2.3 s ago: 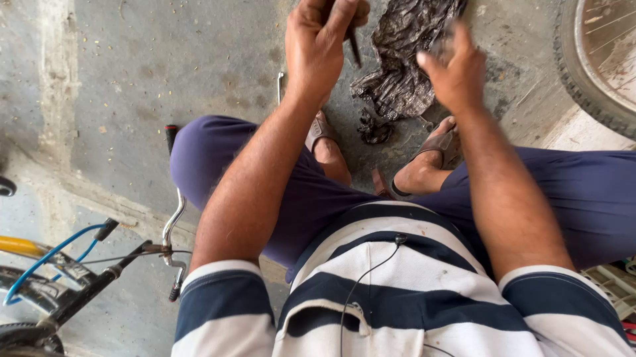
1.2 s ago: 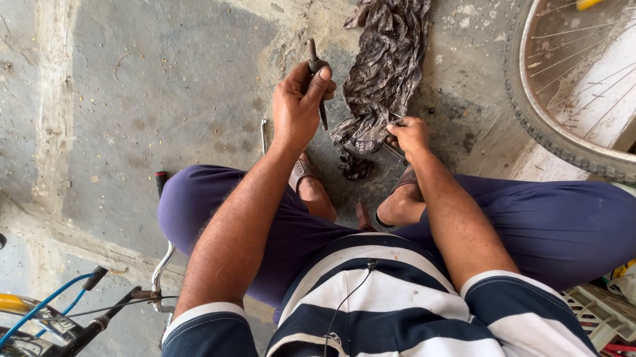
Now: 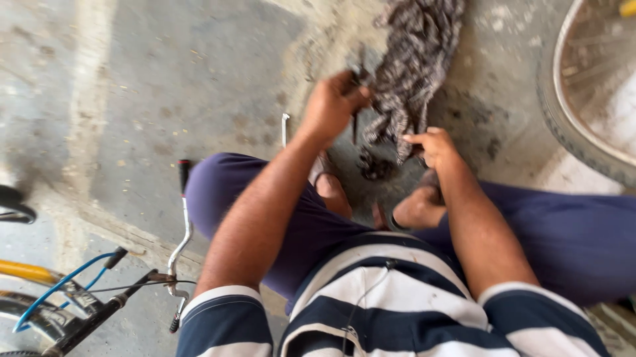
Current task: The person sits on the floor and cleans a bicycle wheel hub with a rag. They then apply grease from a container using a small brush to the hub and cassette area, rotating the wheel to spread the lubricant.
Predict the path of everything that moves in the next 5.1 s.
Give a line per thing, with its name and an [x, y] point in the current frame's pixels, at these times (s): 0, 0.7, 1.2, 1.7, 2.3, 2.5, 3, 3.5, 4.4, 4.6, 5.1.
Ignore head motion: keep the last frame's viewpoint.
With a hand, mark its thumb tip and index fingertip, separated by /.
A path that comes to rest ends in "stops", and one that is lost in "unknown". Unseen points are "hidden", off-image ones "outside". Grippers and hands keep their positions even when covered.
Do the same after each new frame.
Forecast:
dirty patterned rag: [412, 67] [413, 57] [409, 59] [405, 63] [399, 72] [401, 72] [401, 63] [390, 61] [385, 67] stops
dark metal hub axle: [357, 94] [390, 119] [390, 125] [387, 130] [390, 132] [389, 129] [385, 125] [387, 127] [394, 128] [391, 123] [391, 129]
left hand: [371, 87]/[358, 74] [396, 116]/[392, 118] [392, 124]/[394, 128] [388, 133]/[384, 138] [384, 133]/[391, 135] [386, 130]/[396, 130] [391, 131]/[389, 124] [392, 133]/[389, 129] [398, 135]/[397, 124] [391, 128]/[384, 98] [388, 129]/[394, 100]
right hand: [408, 136]/[413, 131] [416, 110]/[413, 106] [408, 118]/[410, 113] [403, 127]/[401, 122] [403, 128]/[410, 118] [403, 128]/[409, 119] [426, 112]/[429, 98] [401, 125]/[399, 119] [405, 114]/[408, 112] [425, 97]/[423, 98] [416, 106]/[420, 106]

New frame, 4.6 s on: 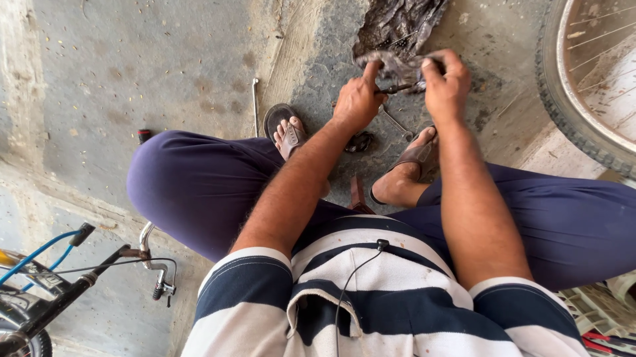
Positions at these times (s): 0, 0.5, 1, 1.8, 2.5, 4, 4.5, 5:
left hand: [384, 97]/[378, 62] [381, 98]/[390, 64] [391, 104]/[391, 69] [380, 94]/[376, 54] [378, 99]/[378, 57] [381, 102]/[386, 68] [382, 87]/[375, 62] [387, 93]/[392, 75]
right hand: [425, 62]/[422, 63] [414, 72]/[418, 72] [398, 89]/[399, 87] [388, 84]/[393, 78] [421, 60]/[417, 59] [399, 72]/[402, 77] [426, 57]/[432, 63] [424, 65]/[432, 61]

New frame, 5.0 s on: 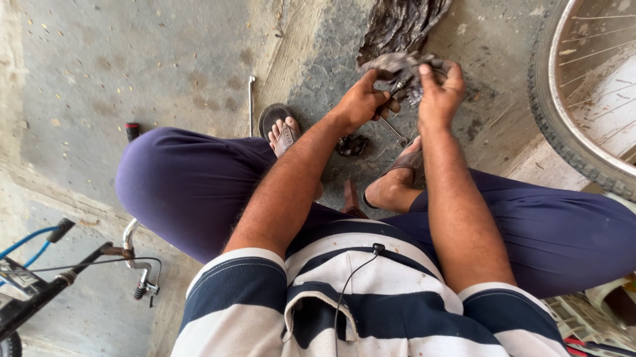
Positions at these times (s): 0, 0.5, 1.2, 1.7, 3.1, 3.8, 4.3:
dirty patterned rag: [402, 38] [405, 26] [425, 49] [425, 49] [425, 49] [431, 55] [430, 110]
dark metal hub axle: [388, 98] [391, 90] [423, 98] [402, 110] [319, 101] [309, 108] [309, 108]
small metal cone nut: hidden hidden hidden hidden [450, 88] [459, 87] [416, 110]
left hand: [386, 94]/[390, 76] [395, 79]/[402, 56] [419, 107]/[432, 68] [375, 116]/[394, 90] [322, 86]/[306, 81] [395, 107]/[385, 102] [385, 107]/[387, 104]
right hand: [423, 68]/[430, 64] [391, 112]/[395, 94] [426, 152]/[423, 140] [424, 157]/[433, 146] [449, 92]/[453, 76] [446, 100]/[455, 87] [411, 115]/[414, 102]

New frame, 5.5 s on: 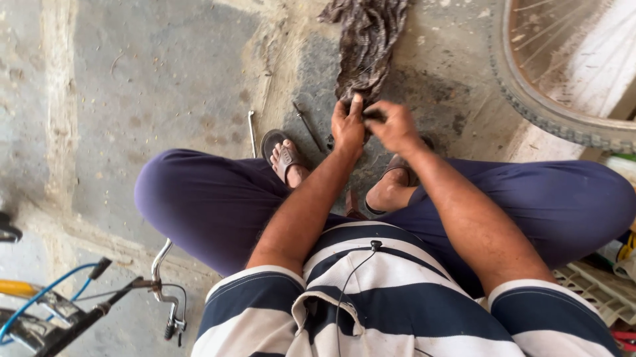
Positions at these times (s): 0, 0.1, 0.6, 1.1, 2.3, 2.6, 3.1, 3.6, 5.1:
dirty patterned rag: [367, 48] [366, 47] [355, 58] [354, 59] [346, 58] [343, 63] [330, 70] [330, 69] [333, 57]
small metal cone nut: [371, 115] [370, 113] [378, 99] [374, 103] [376, 105] [378, 104] [373, 105] [377, 105] [376, 110]
left hand: [356, 98]/[358, 102] [354, 96]/[359, 98] [367, 103]/[368, 97] [363, 102]/[362, 102] [369, 108]/[370, 101] [368, 105]/[369, 101] [365, 99]/[367, 94] [370, 103]/[370, 96] [373, 112]/[373, 111]
right hand: [368, 120]/[365, 112] [370, 115]/[367, 107] [379, 103]/[377, 97] [371, 109]/[380, 98] [379, 108]/[380, 95] [379, 103]/[381, 95] [374, 111]/[372, 99] [380, 108]/[378, 99] [378, 117]/[377, 107]

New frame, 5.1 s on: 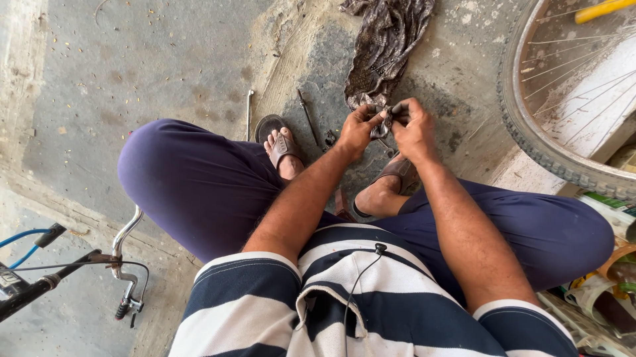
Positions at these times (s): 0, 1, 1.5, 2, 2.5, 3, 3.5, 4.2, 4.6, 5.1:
dirty patterned rag: [384, 52] [386, 52] [385, 56] [383, 60] [380, 59] [382, 63] [383, 64] [388, 60] [388, 60] [379, 79]
small metal cone nut: [392, 113] [398, 106] [396, 106] [389, 111] [392, 115] [395, 109] [390, 116] [404, 114] [410, 122] [433, 104]
left hand: [385, 114]/[385, 112] [381, 112]/[381, 105] [381, 109]/[383, 104] [382, 113]/[383, 108] [378, 111]/[378, 105] [381, 112]/[381, 107] [381, 117]/[381, 115] [393, 110]/[402, 111] [392, 113]/[409, 120] [362, 144]/[345, 133]
right hand: [393, 120]/[394, 110] [405, 109]/[409, 99] [402, 110]/[403, 102] [393, 116]/[391, 108] [395, 112]/[391, 112] [402, 108]/[397, 105] [393, 118]/[388, 115] [408, 119]/[424, 100] [411, 129]/[432, 111] [428, 107]/[438, 101]

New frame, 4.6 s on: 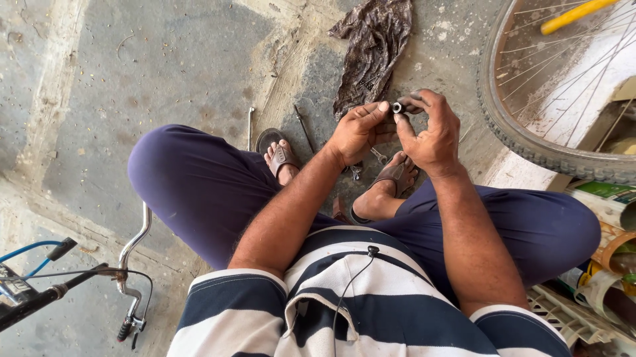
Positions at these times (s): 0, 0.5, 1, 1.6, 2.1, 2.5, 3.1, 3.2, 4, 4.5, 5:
dirty patterned rag: [373, 55] [373, 81] [371, 64] [373, 56] [372, 56] [372, 55] [389, 56] [384, 44] [386, 54] stops
small metal cone nut: [397, 107] [419, 91] [387, 89] [382, 104] [382, 101] [379, 103] [490, 107] [572, 139] hidden hidden hidden
left hand: [383, 104]/[399, 109] [363, 144]/[346, 136] [357, 138]/[353, 132] [376, 102]/[374, 102] [377, 100]/[373, 101] [370, 105]/[365, 106] [350, 133]/[334, 113] [349, 126]/[329, 101] [338, 128]/[328, 112] stops
right hand: [399, 115]/[415, 94] [414, 94]/[422, 87] [388, 97]/[393, 84] [385, 111]/[384, 102] [387, 106]/[384, 97] [384, 107]/[385, 98] [486, 117]/[497, 97] [562, 155]/[593, 136] [431, 194]/[433, 189] [568, 165]/[590, 165] [585, 164]/outside

